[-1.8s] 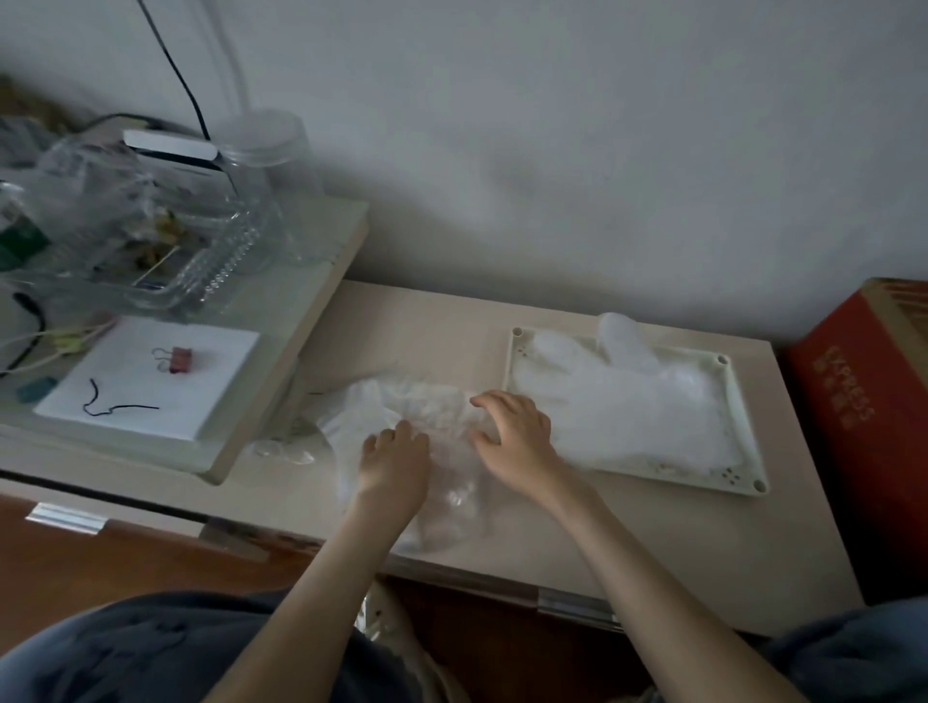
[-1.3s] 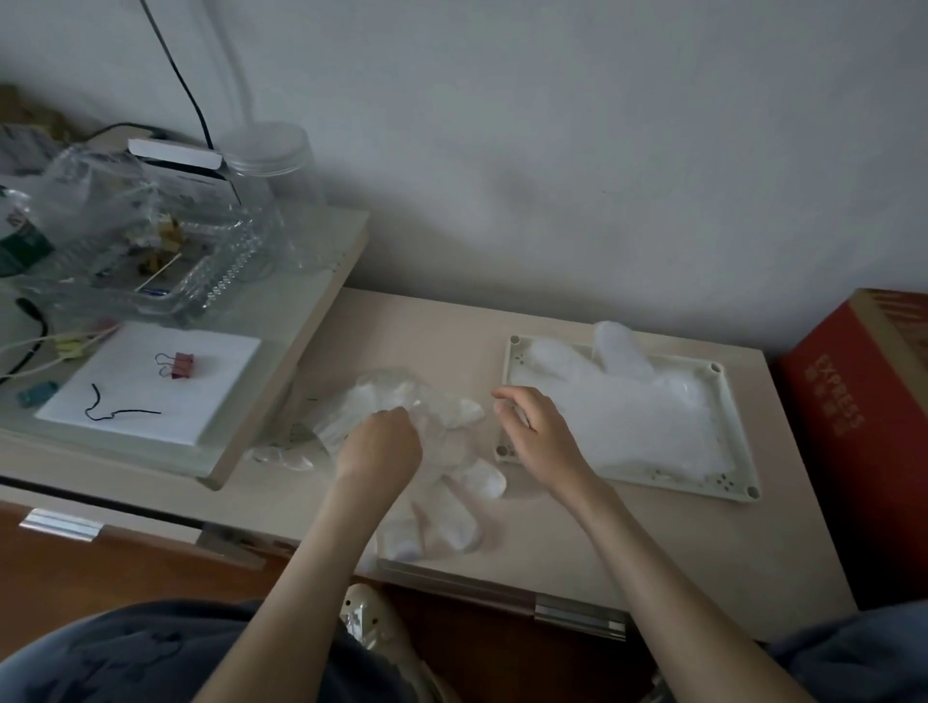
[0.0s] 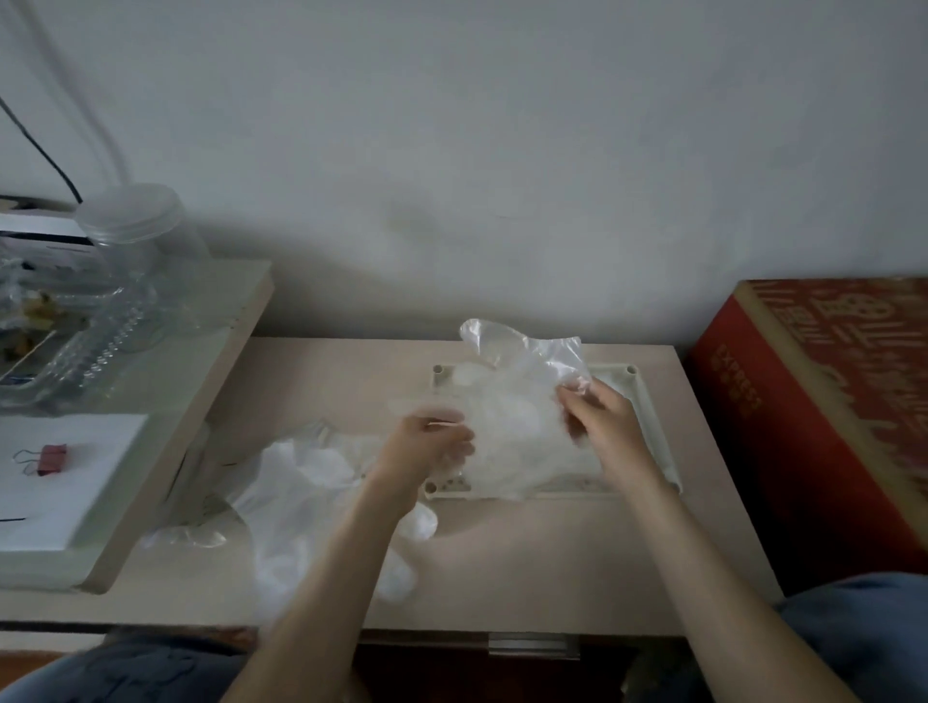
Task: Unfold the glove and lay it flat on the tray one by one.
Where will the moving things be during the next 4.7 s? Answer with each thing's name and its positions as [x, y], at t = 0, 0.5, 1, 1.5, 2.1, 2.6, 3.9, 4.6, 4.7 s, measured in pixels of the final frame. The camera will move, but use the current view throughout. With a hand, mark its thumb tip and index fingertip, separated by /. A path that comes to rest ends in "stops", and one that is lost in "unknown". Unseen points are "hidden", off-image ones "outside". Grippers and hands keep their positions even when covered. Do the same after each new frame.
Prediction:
clear plastic glove: [510, 413] [550, 423] [538, 424] [548, 421] [548, 425] [554, 402] [561, 341] [546, 412] [546, 416]
left hand: [469, 434]/[463, 428] [489, 427]/[483, 420] [463, 399]/[447, 400] [520, 405]/[504, 463] [507, 439]/[498, 458] [525, 405]/[530, 452] [491, 433]/[500, 384] [495, 373]/[533, 430] [527, 431]/[526, 444]
right hand: [560, 395]/[559, 401] [614, 414]/[611, 429] [611, 415]/[609, 430] [616, 413]/[617, 426] [617, 412]/[616, 423] [613, 384]/[606, 388] [581, 376]/[556, 352] [609, 392]/[587, 393] [609, 396]/[587, 400]

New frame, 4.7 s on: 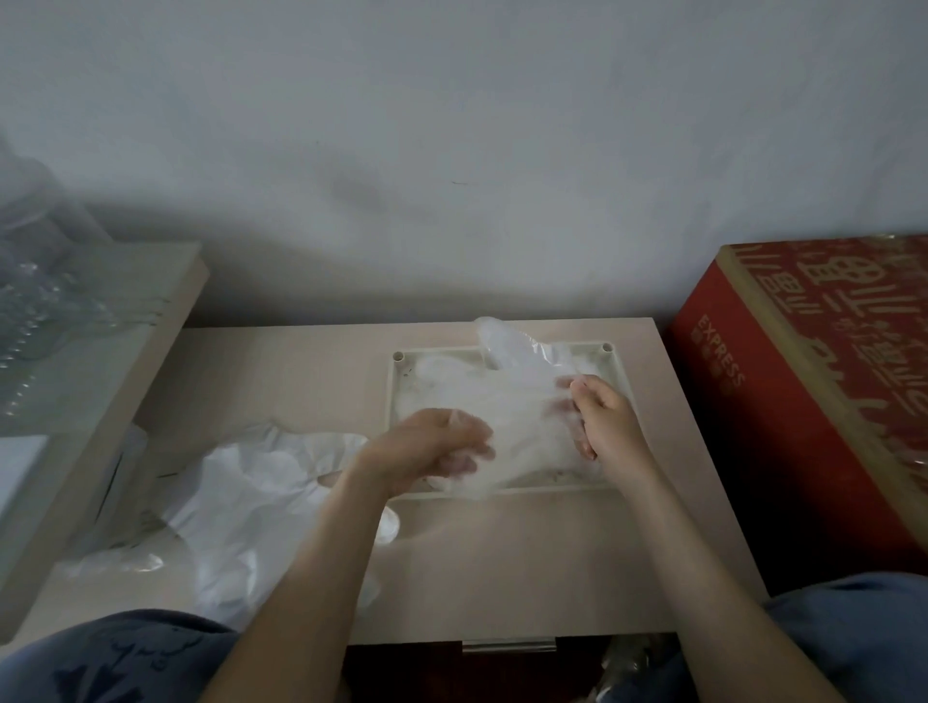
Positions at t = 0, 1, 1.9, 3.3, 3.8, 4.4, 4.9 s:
clear plastic glove: [510, 409] [507, 416] [517, 411] [489, 451] [489, 451] [489, 451] hidden
clear plastic glove: hidden hidden hidden [309, 525] [264, 492] [328, 460] [492, 416]
left hand: [490, 427]/[490, 439] [450, 410]/[429, 405] [494, 416]/[491, 376] [316, 542]/[301, 546] [225, 477]/[235, 495] [299, 430]/[289, 455] [413, 397]/[438, 420]
right hand: [580, 381]/[558, 385] [573, 404]/[575, 425] [577, 402]/[580, 410] [330, 485]/[338, 449] [367, 433]/[354, 446] [380, 412]/[359, 429] [556, 358]/[554, 368]

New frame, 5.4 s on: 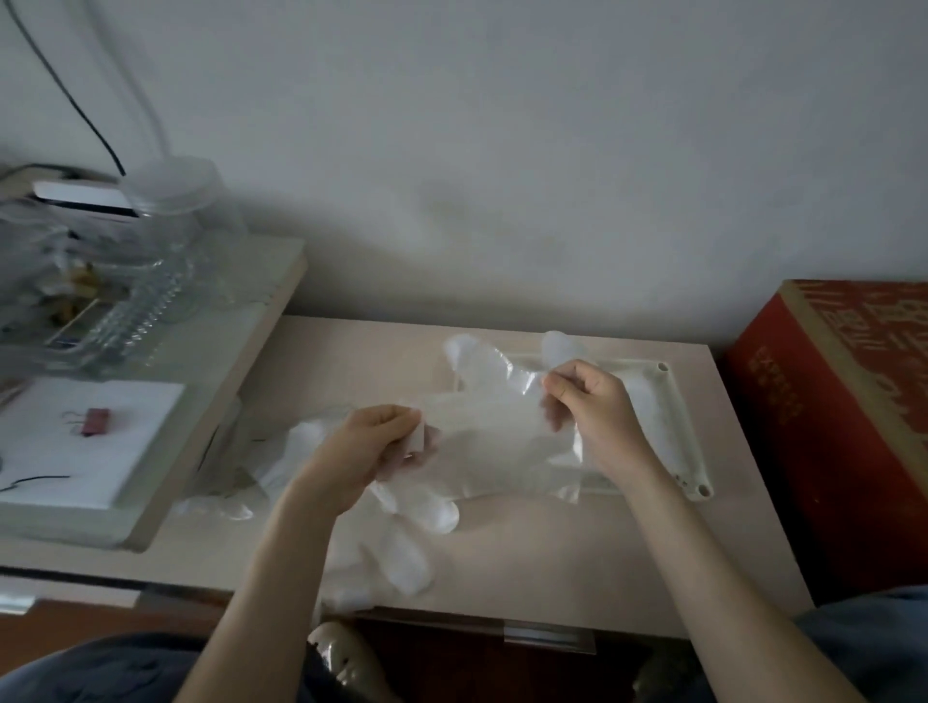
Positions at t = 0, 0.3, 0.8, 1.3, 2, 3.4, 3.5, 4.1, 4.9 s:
clear plastic glove: [493, 432] [393, 447] [362, 446] [449, 412] [575, 416] [566, 412] [567, 417] [585, 413] [585, 413]
left hand: [418, 409]/[435, 437] [315, 410]/[339, 436] [289, 417]/[302, 432] [325, 404]/[294, 383] [537, 345]/[536, 353] [567, 430]/[565, 392] [564, 431]/[560, 391] [444, 453]/[415, 397] [354, 398]/[328, 405]
right hand: [549, 380]/[544, 390] [458, 388]/[453, 398] [458, 386]/[448, 394] [533, 362]/[517, 371] [640, 363]/[625, 371] [574, 413]/[574, 383] [577, 418]/[582, 385] [466, 427]/[467, 389] [440, 396]/[436, 399]

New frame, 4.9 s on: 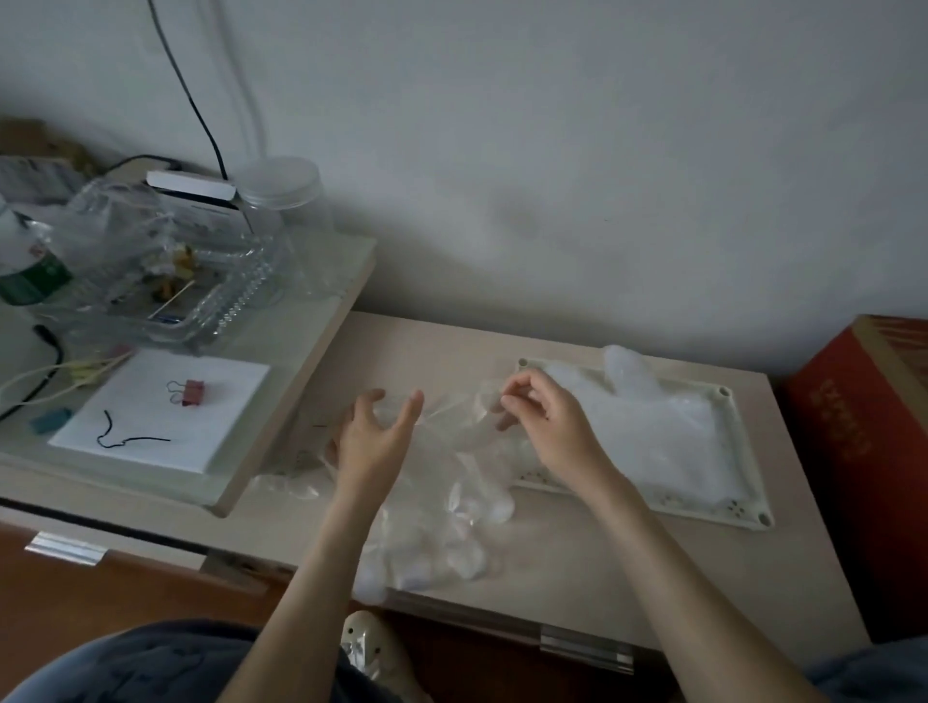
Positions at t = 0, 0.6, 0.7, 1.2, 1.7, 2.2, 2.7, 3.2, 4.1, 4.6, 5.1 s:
clear plastic glove: [457, 442] [626, 415] [632, 419] [637, 434] [639, 431] [620, 432] [630, 428] [633, 428] [630, 415] [617, 428] [643, 416]
left hand: [425, 393]/[393, 398] [529, 388]/[534, 396] [539, 377]/[545, 392] [583, 390]/[581, 406] [594, 429]/[592, 450] [541, 397]/[527, 402] [612, 425]/[576, 452] [590, 392]/[594, 466] [618, 433]/[615, 440] [575, 373]/[567, 374] [632, 335]/[630, 405]
right hand: [506, 399]/[504, 401] [709, 382]/[721, 345] [724, 396]/[734, 365] [718, 429]/[730, 413] [719, 423]/[722, 401] [705, 428]/[709, 410] [699, 431]/[699, 414] [696, 424]/[704, 414] [681, 418]/[688, 411] [686, 422]/[685, 410] [685, 419]/[690, 403]

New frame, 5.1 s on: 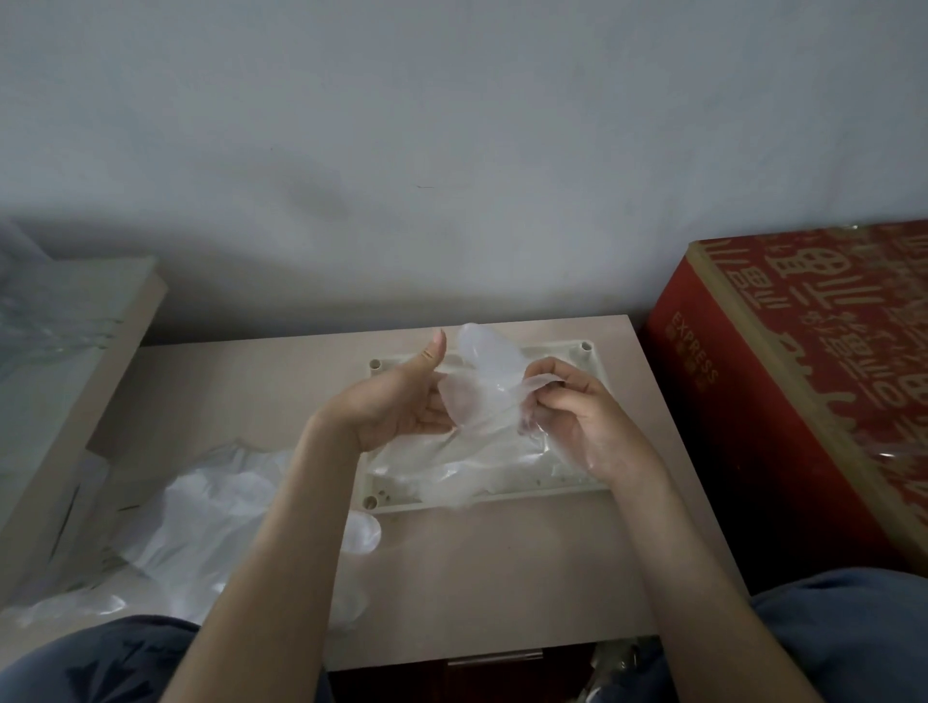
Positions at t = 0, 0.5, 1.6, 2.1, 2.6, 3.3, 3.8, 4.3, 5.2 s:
clear plastic glove: [486, 410] [491, 432] [507, 402] [486, 414] [497, 406] [494, 411] [503, 408] [488, 411] [507, 405]
left hand: [448, 326]/[479, 394] [445, 367]/[452, 378] [453, 428]/[472, 368] [475, 477]/[455, 428] [487, 438]/[471, 396] [440, 389]/[391, 371] [441, 363]/[450, 406] [420, 371]/[424, 377] [533, 462]/[487, 407]
right hand: [532, 399]/[527, 386] [548, 389]/[542, 378] [565, 390]/[562, 369] [558, 402]/[545, 405] [576, 390]/[567, 379] [569, 394]/[569, 380] [561, 355]/[569, 338] [568, 394]/[565, 385] [568, 399]/[568, 386]

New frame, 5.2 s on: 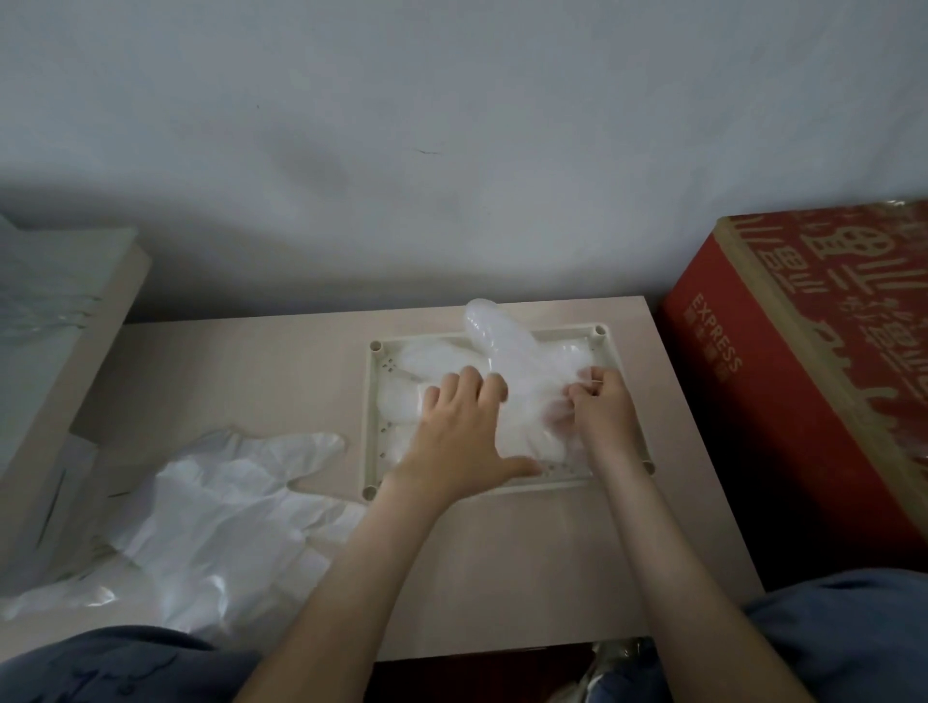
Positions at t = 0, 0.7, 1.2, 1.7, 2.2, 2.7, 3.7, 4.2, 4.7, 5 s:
clear plastic glove: [515, 391] [501, 396] [494, 401] stops
left hand: [543, 455]/[495, 395] [454, 404]/[433, 426] [418, 435]/[414, 442] [470, 429]/[449, 437] [463, 429]/[455, 431] [462, 442]/[459, 445] [457, 458]/[446, 460] [464, 460]/[455, 461] [448, 441]/[443, 455] [437, 455]/[425, 473]
right hand: [579, 386]/[580, 372] [569, 392]/[568, 379] [577, 385]/[571, 368] [574, 392]/[568, 372] [577, 403]/[576, 380] [573, 403]/[580, 387] [574, 387]/[570, 380] [559, 393]/[564, 375] [563, 394]/[570, 366] [568, 393]/[575, 362]

